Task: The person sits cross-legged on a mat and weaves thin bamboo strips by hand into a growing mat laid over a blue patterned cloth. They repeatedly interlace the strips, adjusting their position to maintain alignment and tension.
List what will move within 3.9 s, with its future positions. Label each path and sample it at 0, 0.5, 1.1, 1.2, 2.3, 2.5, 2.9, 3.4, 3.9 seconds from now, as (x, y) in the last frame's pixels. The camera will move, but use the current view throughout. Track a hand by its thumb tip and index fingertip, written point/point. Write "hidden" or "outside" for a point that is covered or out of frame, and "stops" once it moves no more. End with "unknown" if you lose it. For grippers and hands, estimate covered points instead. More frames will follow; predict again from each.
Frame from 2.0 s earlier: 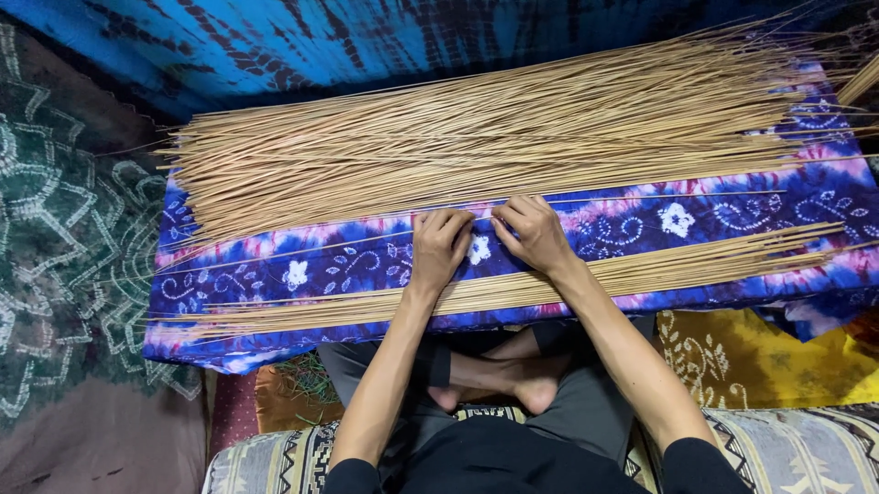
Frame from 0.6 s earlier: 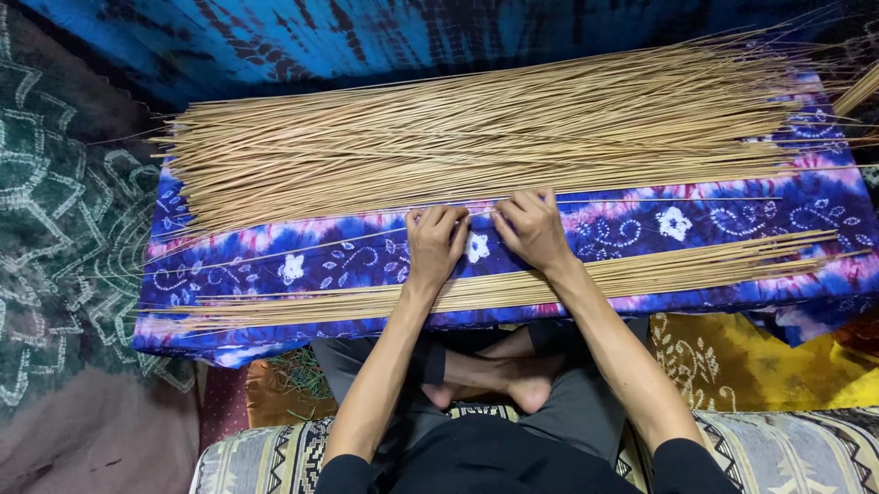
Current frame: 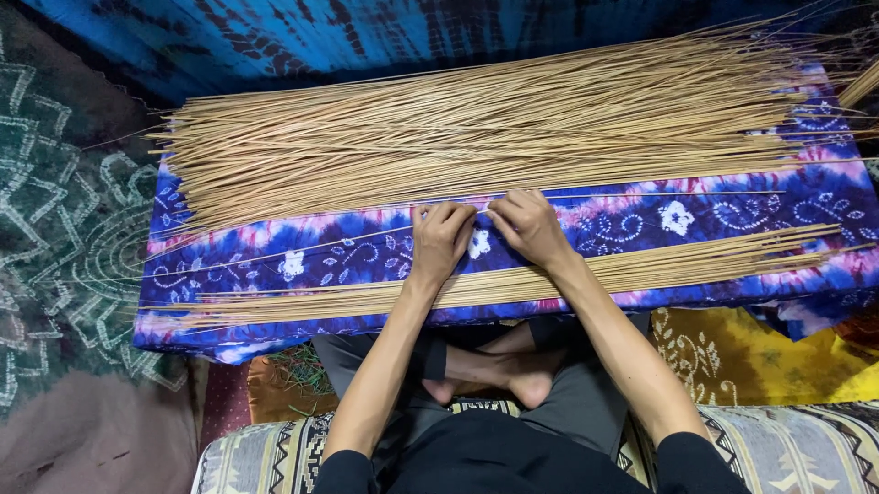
right hand: (490, 213)/(490, 212) (492, 211)/(494, 205) (507, 199)/(504, 196) (499, 206)/(498, 200) (497, 207)/(504, 212) (520, 193)/(533, 207) (498, 208)/(518, 213) (492, 210)/(509, 214) (481, 209)/(496, 216)

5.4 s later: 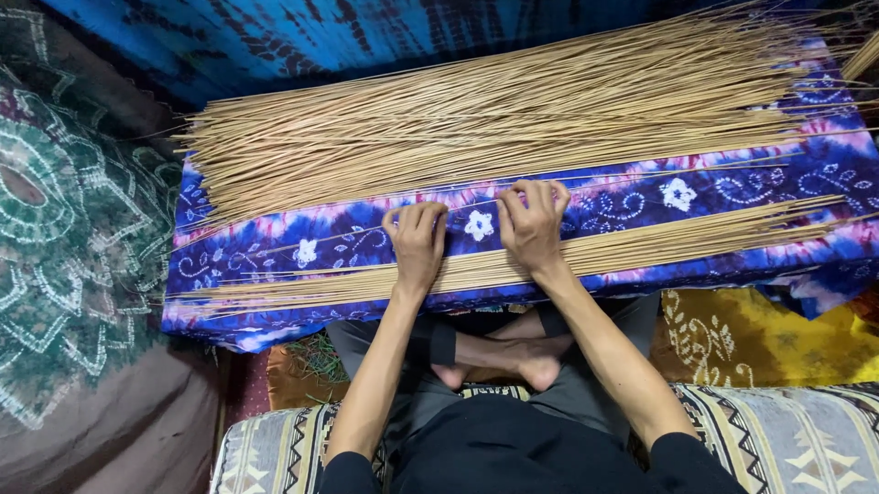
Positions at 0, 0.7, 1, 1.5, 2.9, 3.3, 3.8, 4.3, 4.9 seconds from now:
thin bamboo strip: (475, 204) (472, 209) (473, 212) (477, 210) (468, 218) (466, 222) (466, 224) (465, 223) (472, 220)
left hand: (445, 214)/(446, 210) (455, 211)/(456, 208) (460, 213)/(461, 211) (457, 214)/(459, 211) (445, 221)/(448, 218) (335, 239)/(336, 238) (431, 235)/(431, 223) (399, 231)/(402, 227) (464, 227)/(466, 221)
right hand: (500, 200)/(503, 200) (490, 207)/(492, 206) (487, 211)/(490, 211) (502, 210)/(504, 212) (488, 218)/(491, 220) stops

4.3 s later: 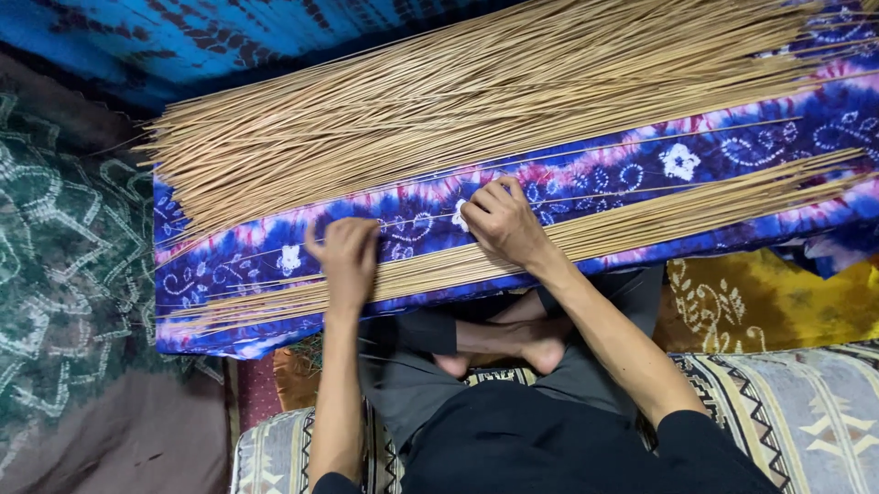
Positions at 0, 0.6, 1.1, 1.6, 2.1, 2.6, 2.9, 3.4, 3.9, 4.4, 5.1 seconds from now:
left hand: (377, 231)/(380, 226) (445, 221)/(446, 215) (449, 215)/(453, 212) (453, 223)/(456, 218) (441, 221)/(442, 215) (451, 222)/(453, 212) (445, 221)/(447, 212) (446, 220)/(450, 214) (442, 218)/(445, 213) (448, 222)/(448, 217) (438, 221)/(439, 216)

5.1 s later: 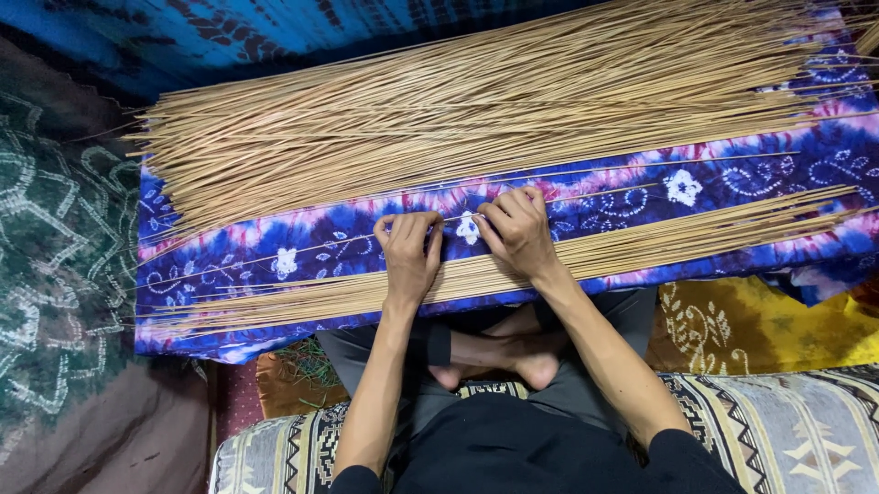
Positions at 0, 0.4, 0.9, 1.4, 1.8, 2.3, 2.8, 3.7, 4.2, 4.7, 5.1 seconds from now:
thin bamboo strip: (459, 217) (460, 213) (462, 217) (460, 217) (460, 218) (461, 218) (462, 219) (463, 219) (463, 221) (470, 220) (476, 222)
left hand: (440, 225)/(441, 220) (441, 219)/(443, 215) (451, 224)/(450, 216) (447, 220)/(447, 220) (444, 220)/(444, 221) (451, 223)/(449, 219) (455, 225)/(453, 220) (454, 224)/(449, 222) (455, 225)/(451, 225) (451, 222)/(447, 227) (468, 221)/(463, 225)
right hand: (476, 214)/(481, 212) (475, 212)/(480, 211) (472, 215)/(477, 215) (470, 216)/(477, 215) (470, 217)/(477, 215) (470, 215)/(477, 215) (472, 214)/(479, 216) (470, 218)/(484, 220) (470, 217)/(485, 221) (498, 211)/(521, 221) (498, 225)/(497, 213)

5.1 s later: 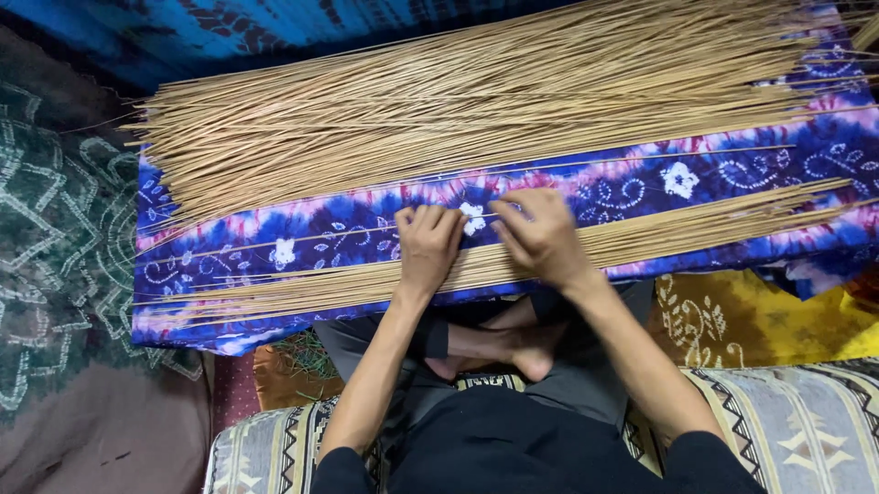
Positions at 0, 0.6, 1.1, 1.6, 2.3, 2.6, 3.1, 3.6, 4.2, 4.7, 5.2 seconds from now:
thin bamboo strip: (474, 217) (473, 230) (486, 278) hidden hidden hidden hidden hidden hidden hidden hidden
thin bamboo strip: (510, 170) (510, 170) (510, 170) (510, 170) (505, 187) (505, 186) (498, 174) (493, 179) (495, 180) (512, 174) (505, 178)
left hand: (466, 215)/(460, 220) (398, 244)/(400, 241) (391, 298)/(387, 286) (441, 189)/(443, 182) (446, 195)/(444, 193) (433, 189)/(437, 183) (380, 193)/(382, 176) (379, 208)/(386, 195) (419, 206)/(420, 190) (478, 190)/(482, 186) (478, 189)/(480, 183)
right hand: (495, 220)/(494, 207) (623, 208)/(617, 205) (733, 233)/(736, 217) (532, 178)/(533, 174) (527, 190)/(530, 185) (530, 182)/(533, 176) (522, 171)/(518, 168) (505, 174)/(512, 169) (494, 186)/(498, 184) (527, 170)/(518, 166) (509, 179)/(504, 176)

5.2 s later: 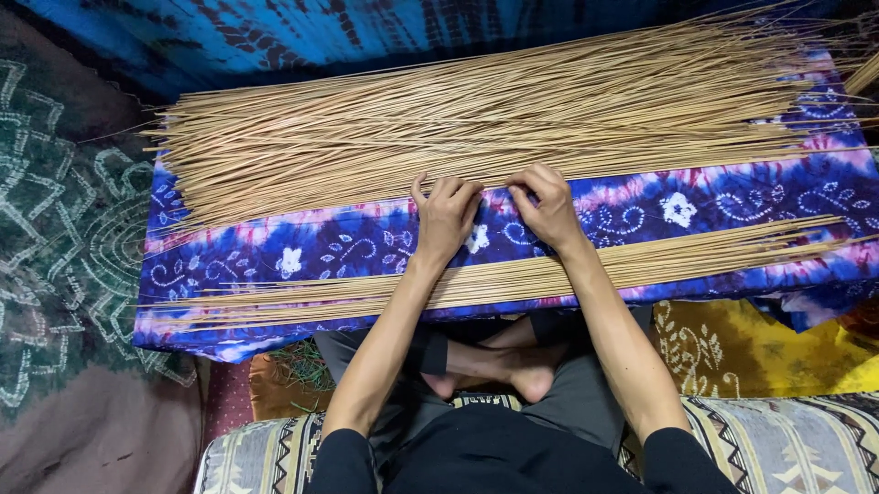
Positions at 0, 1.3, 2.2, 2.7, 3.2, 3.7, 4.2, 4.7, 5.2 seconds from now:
left hand: (480, 196)/(481, 190) (467, 201)/(469, 197) (461, 198)/(462, 192) stops
right hand: (509, 187)/(504, 185) (500, 193)/(498, 191) (510, 182)/(508, 184) (497, 193)/(498, 192) (493, 194)/(494, 194) (492, 196)/(493, 195) (492, 191)/(491, 190) (497, 186)/(495, 185) (504, 189)/(501, 187)

